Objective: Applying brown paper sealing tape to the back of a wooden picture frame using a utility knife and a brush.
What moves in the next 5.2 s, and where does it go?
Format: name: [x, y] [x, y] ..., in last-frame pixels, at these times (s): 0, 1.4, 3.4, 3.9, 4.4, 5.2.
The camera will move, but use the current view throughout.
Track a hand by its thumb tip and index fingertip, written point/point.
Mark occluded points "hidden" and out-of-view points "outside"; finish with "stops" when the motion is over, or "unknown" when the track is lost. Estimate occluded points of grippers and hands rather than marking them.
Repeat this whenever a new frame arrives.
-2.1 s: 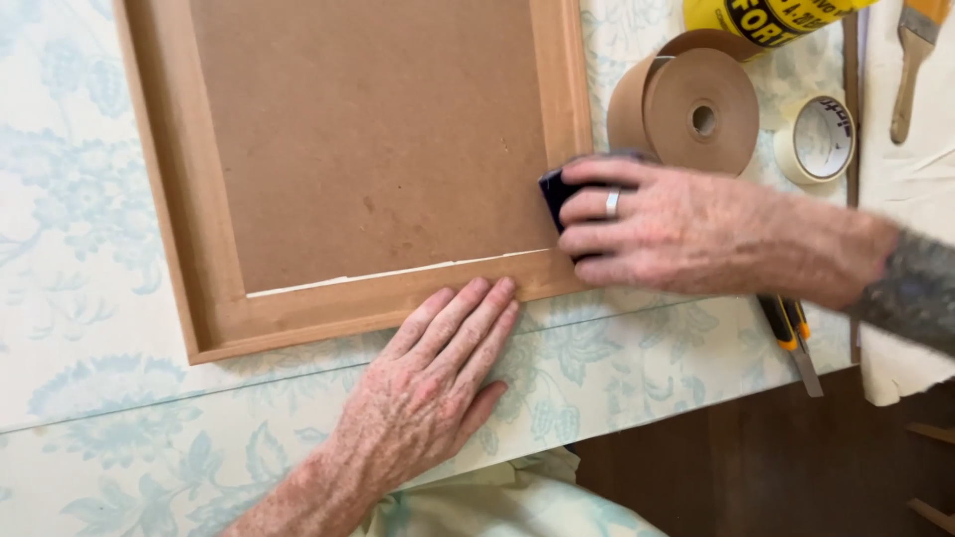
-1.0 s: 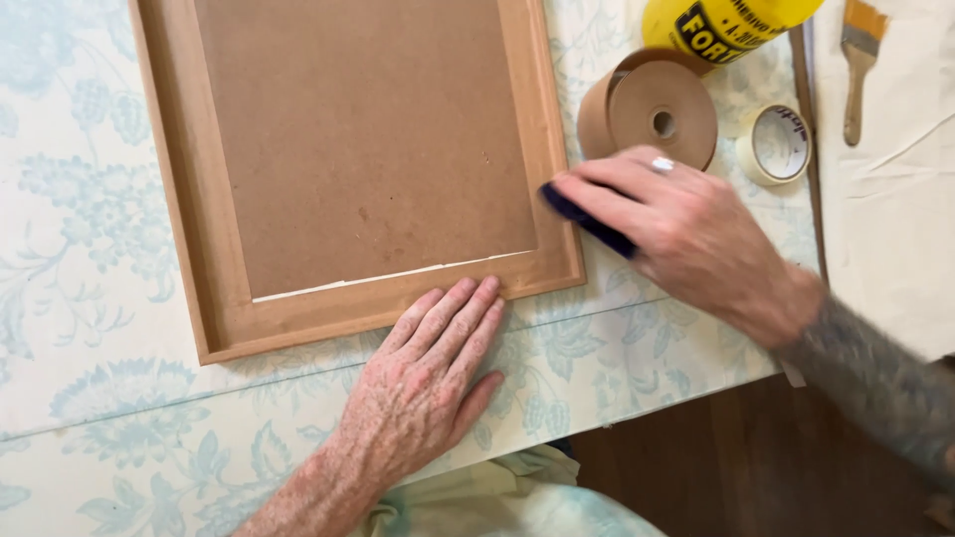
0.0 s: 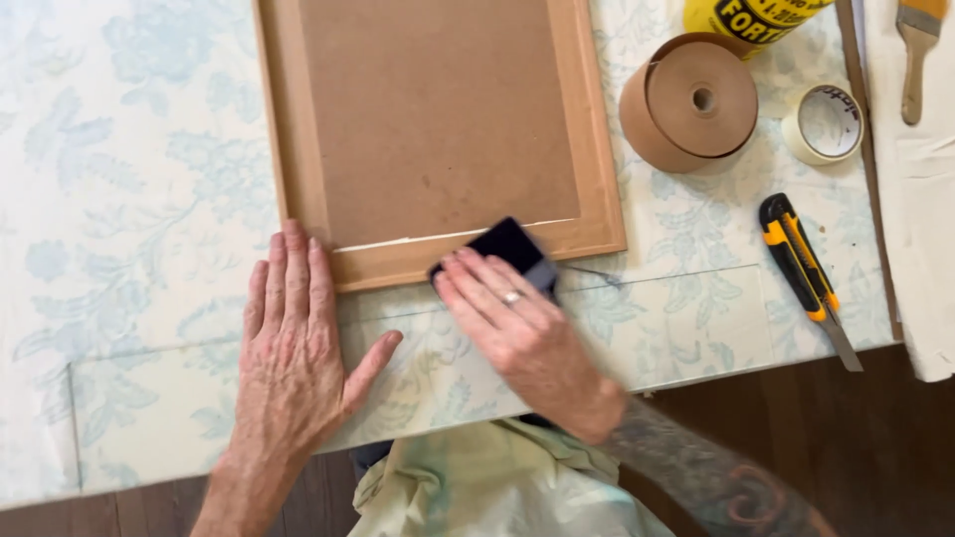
wooden picture frame with brown backing: [440, 104] [440, 104] outside outside outside [421, 88]
dark blue folded cloth: [504, 263] [437, 255] [759, 228] stops
left hand: [398, 333]/[316, 239] [320, 338]/[282, 249] [409, 270]/[363, 219] outside outside outside
right hand: [481, 306]/[440, 278] [387, 320]/[357, 305] unknown

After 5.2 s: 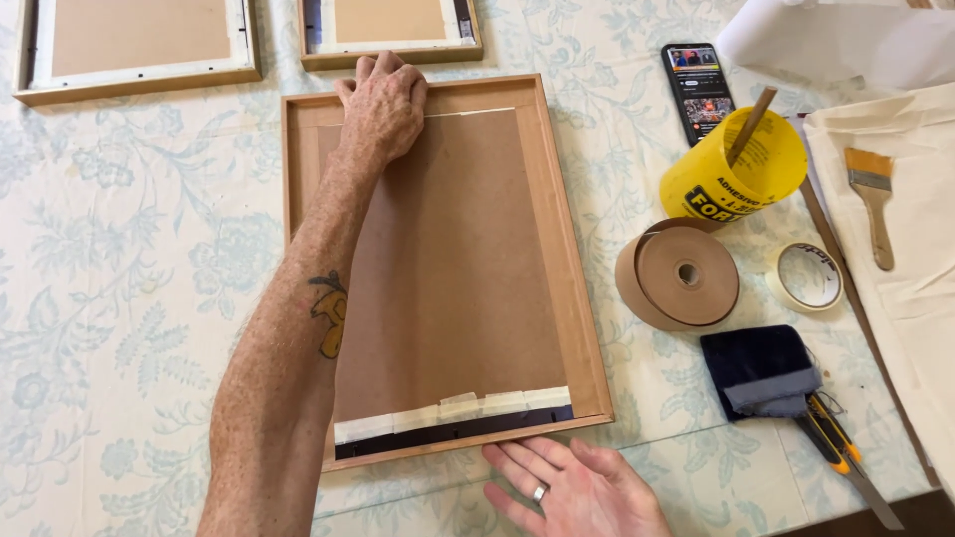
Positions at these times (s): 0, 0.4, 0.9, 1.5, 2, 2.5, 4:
roll of brown paper tape: [679, 276] [679, 276] [679, 276] [679, 276] [679, 276] [679, 276] [695, 329]
left hand: [422, 80]/[418, 90] [433, 106]/[418, 84] [297, 216]/[275, 173] [292, 210]/[264, 166] [459, 153]/[422, 122] [564, 171]/[564, 154] [593, 316]/[617, 269]
right hand: [580, 441]/[515, 435] [584, 453]/[517, 441] [403, 230]/[369, 206] [338, 117]/[311, 117] [626, 404]/[600, 348] [711, 415]/[704, 377] [716, 382]/[735, 304]

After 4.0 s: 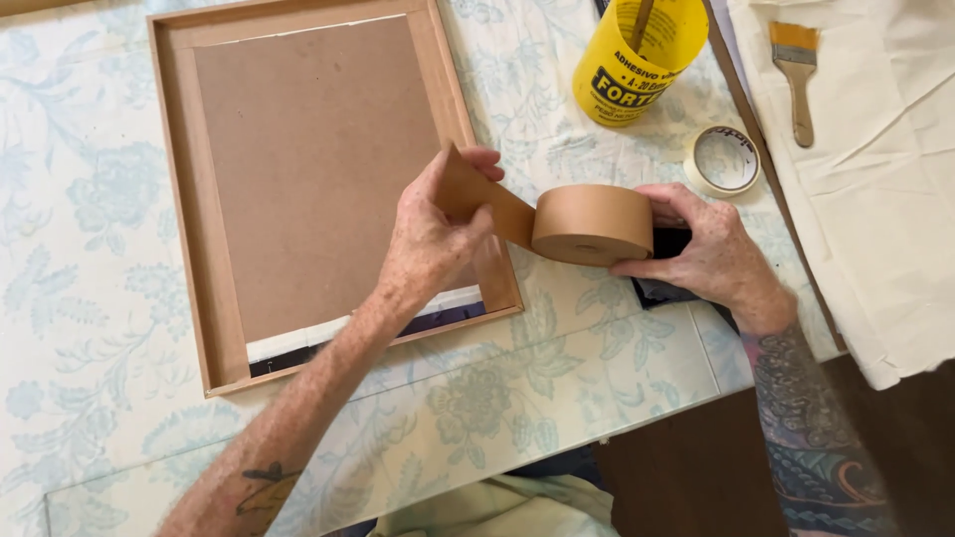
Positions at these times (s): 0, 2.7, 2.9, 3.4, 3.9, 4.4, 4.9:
roll of brown paper tape: [591, 224] [426, 318] [425, 318] [437, 314] [528, 301] [576, 275] [600, 273]
left hand: [478, 217]/[496, 164] [186, 400]/[173, 390] [181, 399]/[169, 387] [183, 404]/[173, 383] [191, 404]/[198, 390] [202, 401]/[201, 385] [210, 401]/[205, 385]

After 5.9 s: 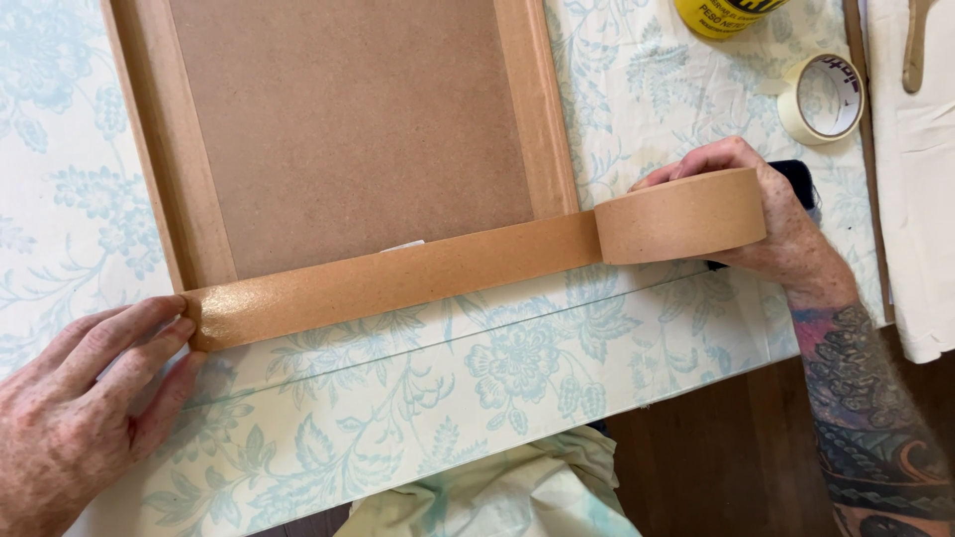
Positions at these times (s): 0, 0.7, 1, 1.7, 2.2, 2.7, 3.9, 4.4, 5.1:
roll of brown paper tape: [679, 218] [654, 229] [650, 229] [660, 216] [704, 203] [751, 179] [780, 191] [747, 180] [767, 178]
left hand: [190, 348]/[186, 327] [196, 348]/[190, 327] [202, 354]/[195, 332] [199, 362]/[197, 343] [567, 234]/[562, 220] [658, 410]/[643, 379] [811, 294]/[796, 238] [773, 245]/[767, 210] [808, 242]/[790, 222]
right hand: [676, 240]/[682, 176] [657, 251]/[658, 187] [664, 229]/[660, 191] [660, 271]/[677, 142] [720, 243]/[781, 165] [721, 180]/[754, 93] [808, 268]/[785, 233] [789, 229]/[779, 210] [815, 226]/[790, 205]

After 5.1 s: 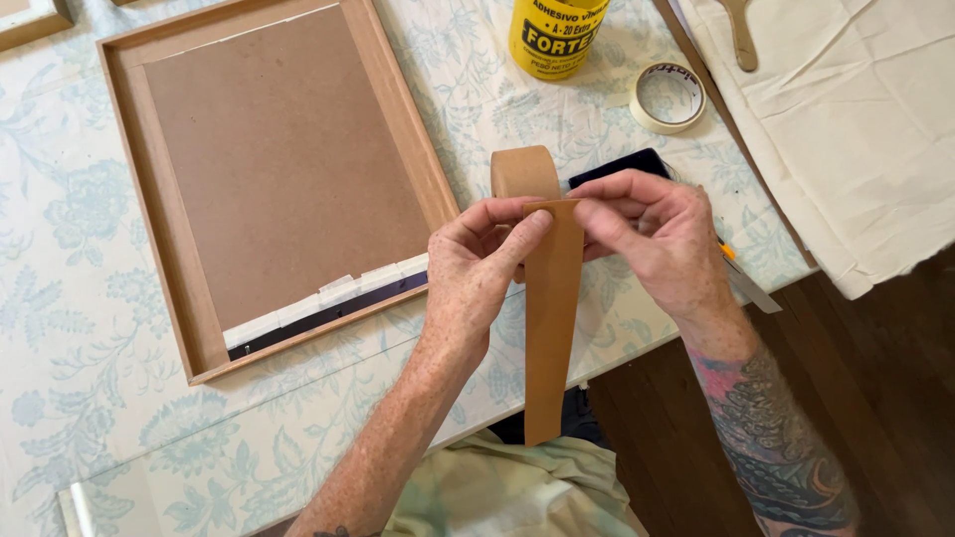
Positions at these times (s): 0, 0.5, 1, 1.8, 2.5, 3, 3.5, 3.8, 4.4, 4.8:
left hand: [553, 214]/[552, 204] [552, 233]/[538, 204] [548, 214]/[546, 208] [535, 205]/[525, 187] [535, 207]/[519, 191] [561, 231]/[548, 217] [553, 241]/[539, 227] [543, 233]/[529, 217] [545, 264]/[517, 198] [564, 214]/[556, 208]
right hand: [581, 203]/[571, 193] [580, 200]/[580, 195] [584, 203]/[577, 198] [560, 214]/[579, 191] [568, 205]/[590, 185] [591, 201]/[583, 176] [635, 200]/[627, 202] [589, 208]/[589, 188] [585, 210]/[584, 202] [580, 218]/[577, 204]

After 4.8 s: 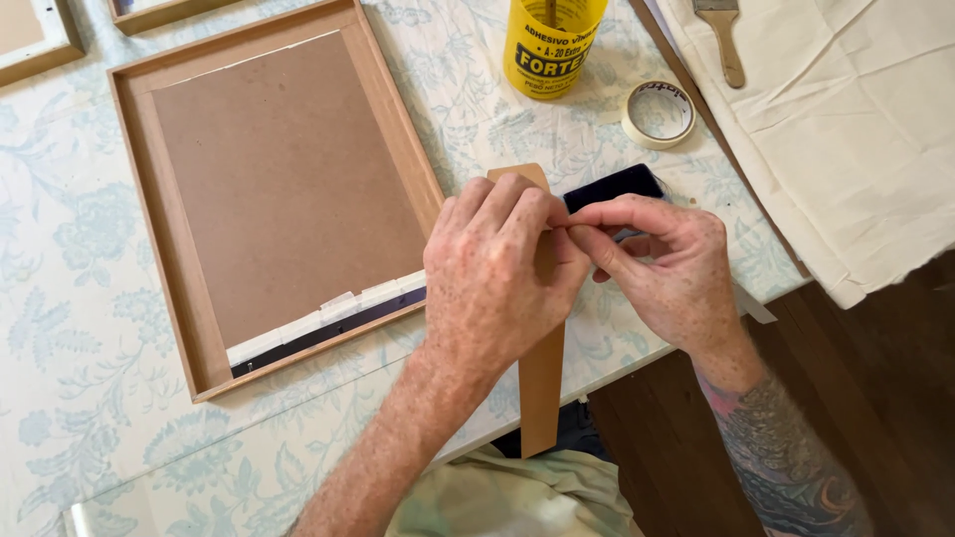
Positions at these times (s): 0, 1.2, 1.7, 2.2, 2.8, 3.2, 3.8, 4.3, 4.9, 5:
roll of brown paper tape: [518, 182] [520, 199] [537, 203] [534, 209] [530, 206] [524, 201] stops
black and orange utility knife: [749, 304] [749, 304] [749, 304] [699, 247] outside [862, 201] [752, 178] [732, 176] stops
left hand: [558, 230]/[550, 224] [538, 246]/[535, 251] [553, 279]/[552, 277] [526, 285]/[527, 276] [528, 279]/[526, 234] [520, 265]/[520, 230] [511, 247]/[522, 242] [522, 253]/[531, 244] [564, 270]/[553, 251] [564, 269]/[553, 252]
right hand: [574, 232]/[571, 219] [580, 245]/[569, 230] [573, 261]/[571, 262] [683, 273]/[703, 194] [923, 305]/outside [817, 242]/[792, 213] [718, 197]/[693, 192] [689, 190]/[668, 183] [699, 181]/[671, 168] [711, 182]/[683, 168]

